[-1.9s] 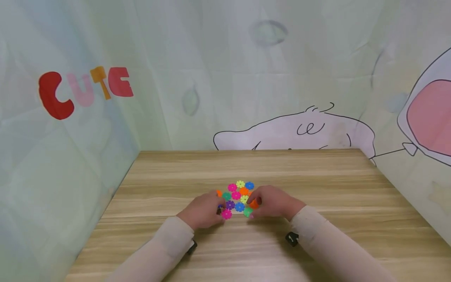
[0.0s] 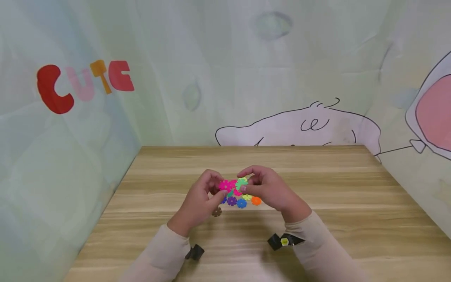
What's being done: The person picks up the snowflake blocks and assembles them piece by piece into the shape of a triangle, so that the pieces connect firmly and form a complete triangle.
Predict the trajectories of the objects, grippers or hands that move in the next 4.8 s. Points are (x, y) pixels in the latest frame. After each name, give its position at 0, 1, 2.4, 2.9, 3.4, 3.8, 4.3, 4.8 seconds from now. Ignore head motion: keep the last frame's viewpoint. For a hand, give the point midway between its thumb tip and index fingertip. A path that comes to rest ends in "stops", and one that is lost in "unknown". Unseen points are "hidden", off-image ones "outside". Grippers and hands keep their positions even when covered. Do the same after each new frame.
light green snowflake block: (242, 184) (238, 184) (235, 188) (229, 180) stops
brown snowflake block: (216, 211) (216, 211) (216, 211) (216, 211) (227, 214) (235, 216) (239, 219) (242, 188)
right hand: (230, 183) (229, 184) (226, 186) (211, 213) (222, 217) (227, 218) (232, 219) (230, 190)

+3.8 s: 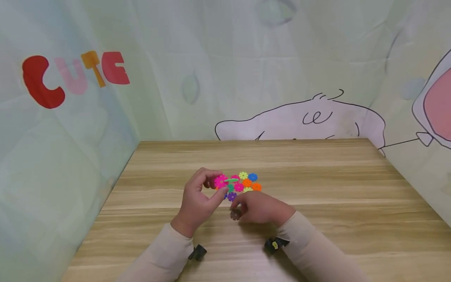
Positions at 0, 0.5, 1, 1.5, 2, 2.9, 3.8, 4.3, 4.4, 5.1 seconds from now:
pink snowflake block: (221, 182) (221, 181) (220, 180) (221, 180) (224, 184) (215, 191) stops
light green snowflake block: (231, 180) (231, 179) (230, 179) (230, 178) (234, 182) (225, 188) stops
brown snowflake block: (236, 214) (241, 217) (243, 185) (246, 177) (244, 181) (235, 186) stops
orange snowflake block: (258, 197) (258, 197) (258, 197) (258, 197) (258, 197) hidden (258, 196) (260, 198) (260, 198) (248, 184)
left hand: (217, 181) (218, 180) (217, 179) (218, 179) (220, 182) (226, 185) stops
right hand: (227, 215) (233, 216) (231, 186) (234, 177) (232, 180) (226, 180) (250, 196) (253, 197) (253, 197) (241, 182)

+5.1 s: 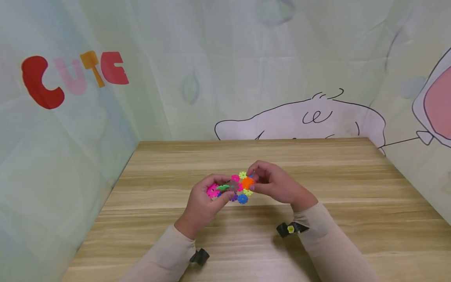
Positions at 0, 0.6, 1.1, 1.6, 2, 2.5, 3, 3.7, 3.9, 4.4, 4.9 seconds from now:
right hand: (240, 182) (237, 182) (236, 187) (239, 179) (247, 185) (253, 193) (253, 194) (245, 178) (244, 178) (242, 179) (240, 180)

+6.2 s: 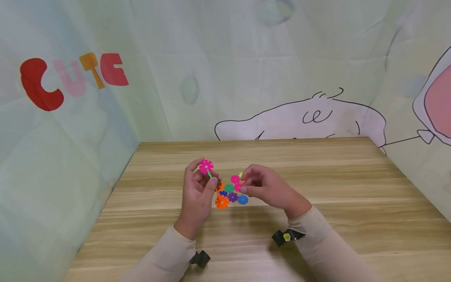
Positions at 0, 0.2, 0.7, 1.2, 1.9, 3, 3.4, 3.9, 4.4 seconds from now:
pink snowflake block: (206, 167) (211, 167) (215, 169) (217, 170) (219, 172) (226, 178) (227, 179) (228, 180) (224, 176)
light green snowflake block: (209, 175) (212, 175) (215, 177) (216, 178) (218, 180) (224, 186) (225, 187) (226, 188) (223, 185)
orange snowflake block: (222, 202) (217, 206) (215, 209) (216, 210) (217, 211) (220, 215) stops
blue snowflake block: (242, 199) (242, 199) (242, 200) (247, 206) (236, 182) (238, 180) (238, 182) (238, 182) (235, 178)
left hand: (203, 167) (206, 167) (209, 168) (212, 169) (213, 172) (222, 178) (223, 180) (224, 181) (219, 175)
right hand: (232, 186) (235, 183) (235, 203) (239, 206) (226, 180) (227, 181) (227, 183) (228, 183) (235, 179)

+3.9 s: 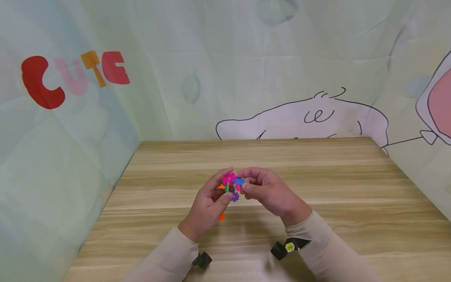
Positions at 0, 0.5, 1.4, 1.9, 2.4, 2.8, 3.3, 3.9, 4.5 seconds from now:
pink snowflake block: (229, 179) (225, 175) (226, 176) (222, 174) (221, 173) (223, 175) (223, 176) (220, 176) (215, 178)
light green snowflake block: (227, 188) (224, 184) (225, 184) (221, 182) (221, 181) (223, 184) (222, 184) (220, 183) hidden
blue snowflake block: (240, 182) (236, 178) (237, 178) (232, 175) (232, 175) (234, 176) (234, 177) (230, 176) (225, 179)
yellow snowflake block: (249, 191) (249, 191) (253, 200) (243, 180) (244, 175) (244, 176) (244, 177) (240, 176) (235, 179)
left hand: (226, 180) (221, 175) (220, 175) (216, 173) (217, 173) (219, 176) (221, 177) (217, 176) (213, 175)
right hand: (229, 182) (237, 178) (245, 200) (233, 179) (236, 174) (236, 175) (237, 176) (233, 176) (231, 184)

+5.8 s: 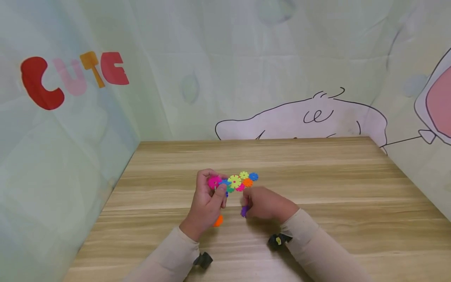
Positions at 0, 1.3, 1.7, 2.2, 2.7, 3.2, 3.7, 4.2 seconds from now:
purple snowflake block: (245, 211) (244, 182) stops
blue snowflake block: (254, 176) (254, 176) (254, 176) (254, 176) (254, 180) (262, 189) (267, 190) (252, 175)
right hand: (238, 209) (234, 181) (232, 182) (243, 173) (245, 184) (253, 190) (257, 192) (245, 173)

